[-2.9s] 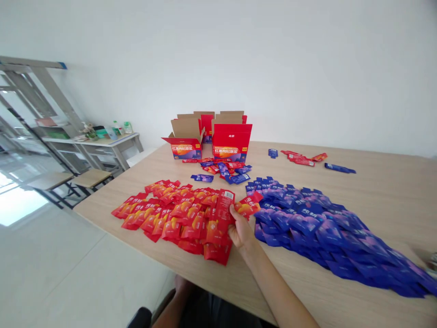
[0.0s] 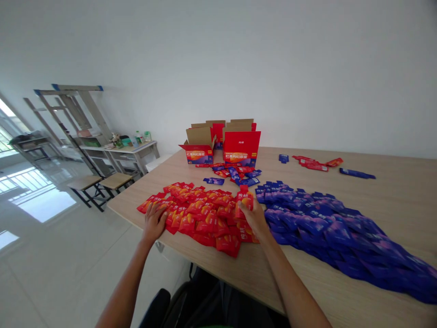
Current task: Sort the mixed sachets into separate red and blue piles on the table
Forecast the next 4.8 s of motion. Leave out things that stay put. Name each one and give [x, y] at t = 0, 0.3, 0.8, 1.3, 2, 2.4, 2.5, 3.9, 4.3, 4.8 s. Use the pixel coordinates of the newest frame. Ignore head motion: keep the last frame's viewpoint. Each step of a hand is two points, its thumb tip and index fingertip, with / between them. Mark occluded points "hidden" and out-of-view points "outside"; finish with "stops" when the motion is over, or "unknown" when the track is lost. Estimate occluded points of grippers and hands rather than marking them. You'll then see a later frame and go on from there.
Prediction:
red sachet: [244, 204] [234, 204] [226, 217] [227, 221] [198, 204] [162, 202] [161, 202] hidden hidden hidden
left hand: [165, 212]/[166, 207] [171, 220]/[170, 204] [192, 257]/[187, 233] [225, 237]/[233, 231] [188, 224]/[198, 212] [163, 211]/[167, 202] [163, 214]/[168, 205] [178, 230]/[172, 207] [234, 272]/[238, 257] [236, 255]/[236, 247]
right hand: [238, 201]/[242, 202] [230, 205]/[232, 203] [221, 211]/[223, 211] [227, 211]/[229, 215] [234, 203]/[227, 209] [242, 238]/[238, 217] [247, 241]/[240, 216] [243, 233]/[240, 216] [246, 232]/[239, 215] [239, 229]/[232, 210]

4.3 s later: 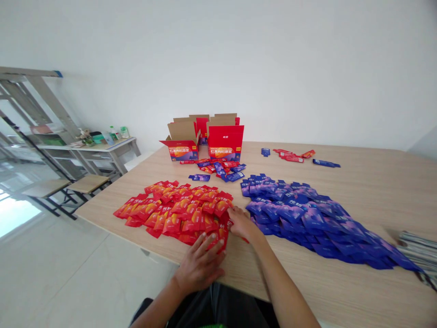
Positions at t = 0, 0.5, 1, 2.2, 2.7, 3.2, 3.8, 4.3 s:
red sachet: [237, 233] [236, 234] [235, 236] [214, 223] [211, 224] [207, 232] stops
left hand: [222, 270]/[225, 254] [224, 251]/[223, 243] [220, 249]/[221, 237] [208, 243]/[215, 233] [200, 242]/[209, 231] [145, 214]/[149, 200] [149, 215]/[155, 205] [149, 216]/[156, 206]
right hand: [232, 227]/[226, 211] [226, 224]/[218, 206] [226, 225]/[221, 212] [211, 219]/[211, 215] [213, 212]/[213, 217] [219, 211]/[215, 217] [219, 200]/[227, 214] [220, 197]/[227, 211]

